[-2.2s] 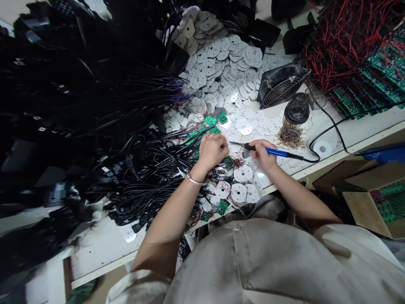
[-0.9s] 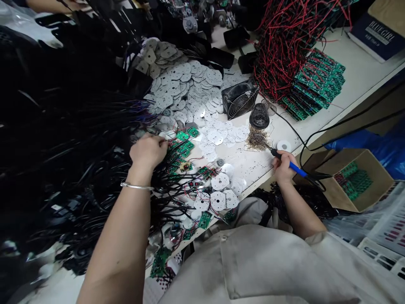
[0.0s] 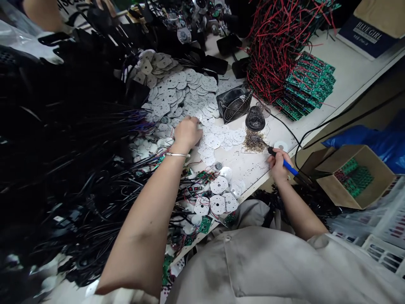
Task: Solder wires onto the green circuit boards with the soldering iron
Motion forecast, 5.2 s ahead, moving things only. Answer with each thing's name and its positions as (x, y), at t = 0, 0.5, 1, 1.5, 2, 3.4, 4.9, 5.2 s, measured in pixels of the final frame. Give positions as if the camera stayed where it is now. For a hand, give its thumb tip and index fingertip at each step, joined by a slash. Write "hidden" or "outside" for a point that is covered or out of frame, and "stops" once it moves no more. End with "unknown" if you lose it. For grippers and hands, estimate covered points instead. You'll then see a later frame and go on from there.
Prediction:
blue soldering iron: (285, 163) (284, 165) (271, 165) (273, 161) (276, 161) (238, 162) stops
left hand: (199, 130)/(198, 122) (192, 152)/(191, 149) (199, 133)/(193, 134) (200, 136)/(200, 129) (196, 135)/(195, 135) (200, 163)/(202, 166) stops
right hand: (277, 151)/(272, 150) (278, 153)/(273, 152) (263, 153)/(258, 151) (268, 150)/(262, 149) (269, 149)/(264, 148) (225, 158)/(222, 161) stops

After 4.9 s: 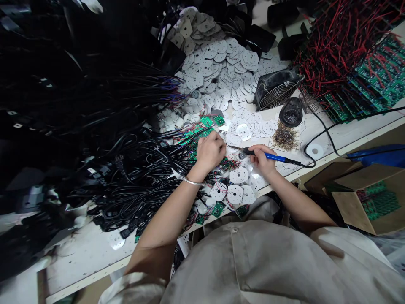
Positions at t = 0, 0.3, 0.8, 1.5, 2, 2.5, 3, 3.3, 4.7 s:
blue soldering iron: (266, 155) (265, 155) (265, 155) (272, 153) (270, 147) (252, 143) (251, 143) (251, 148) (261, 151)
left hand: (223, 146)/(224, 150) (223, 146)/(223, 150) (223, 146)/(223, 150) (223, 145)/(224, 149) (223, 152)/(223, 155) (210, 168)/(212, 162) (205, 152)/(203, 153) (213, 154)/(211, 148) (216, 150)/(218, 153)
right hand: (254, 147)/(248, 150) (253, 147)/(247, 150) (252, 146)/(247, 150) (262, 143)/(255, 147) (263, 143)/(263, 133) (247, 140)/(240, 129) (245, 143)/(238, 132) (243, 148)/(237, 138) (248, 144)/(242, 147)

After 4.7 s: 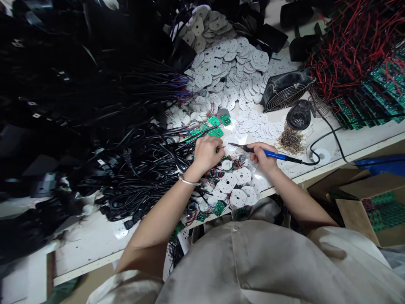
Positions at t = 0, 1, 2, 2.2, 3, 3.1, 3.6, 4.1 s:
blue soldering iron: (266, 153) (263, 153) (264, 154) (261, 152) (253, 154) (262, 153) stops
right hand: (253, 145)/(247, 147) (250, 145)/(244, 149) (252, 147)/(245, 149) (250, 148)/(245, 142) (245, 152)/(238, 144) (252, 148)/(244, 145) (251, 146)/(243, 149) (251, 146)/(244, 149)

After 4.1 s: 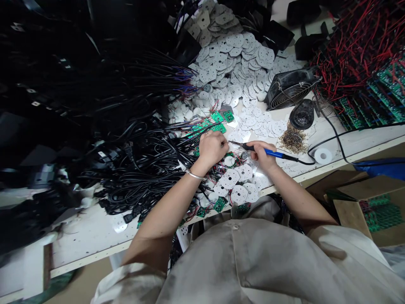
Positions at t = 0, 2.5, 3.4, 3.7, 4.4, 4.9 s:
blue soldering iron: (266, 151) (318, 169) (313, 165) (277, 154) (267, 153) (261, 150)
bunch of black cables: (158, 158) (170, 134) (162, 150) stops
left hand: (225, 143)/(226, 147) (168, 116)/(167, 115) (227, 142)/(229, 145) stops
right hand: (254, 143)/(246, 146) (317, 156)/(305, 151) (306, 151)/(294, 147) (269, 143)/(258, 145) (256, 144)/(248, 147) (251, 147)/(246, 138)

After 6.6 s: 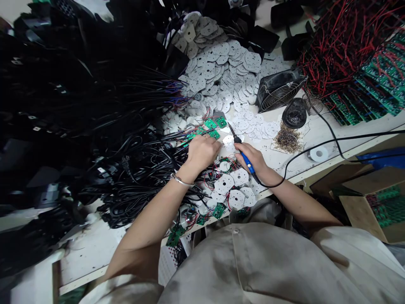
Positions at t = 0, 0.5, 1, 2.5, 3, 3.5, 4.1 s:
blue soldering iron: (245, 158) (246, 158) (264, 156) (268, 155) (270, 152) (254, 151) (243, 155)
white round LED board: (228, 140) (229, 144) (230, 148) (230, 148) (230, 148) (226, 164) (232, 177)
left hand: (221, 145)/(217, 150) (223, 145)/(222, 148) (222, 146)/(222, 149) (222, 145)/(222, 148) (218, 145)/(220, 147) (211, 173)/(216, 171) (216, 159)/(216, 154)
right hand: (237, 154)/(232, 146) (238, 156)/(234, 146) (253, 145)/(245, 149) (259, 145)/(249, 145) (264, 143)/(256, 137) (245, 149)/(243, 139) (236, 157)/(232, 148)

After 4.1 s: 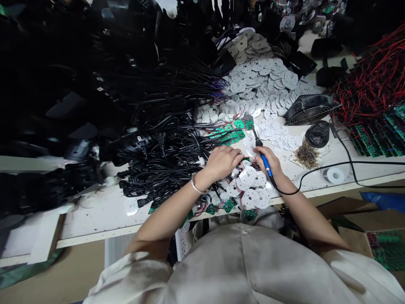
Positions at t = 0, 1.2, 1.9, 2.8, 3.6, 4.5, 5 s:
blue soldering iron: (263, 158) (260, 157) (261, 159) (256, 157) (266, 150) (284, 153) (273, 157)
white round LED board: hidden (247, 151) (247, 151) (242, 153) (243, 155) (239, 156) (239, 156)
left hand: (239, 155)/(238, 151) (221, 151)/(215, 154) (217, 155)/(219, 155) (233, 157)/(233, 161) (236, 160)/(234, 165) (229, 155)/(228, 159) (229, 154)/(229, 158)
right hand: (256, 158)/(254, 149) (254, 157)/(250, 148) (253, 157)/(251, 148) (250, 159)/(246, 150) (256, 152)/(254, 142) (273, 146)/(264, 150) (263, 150)/(256, 155)

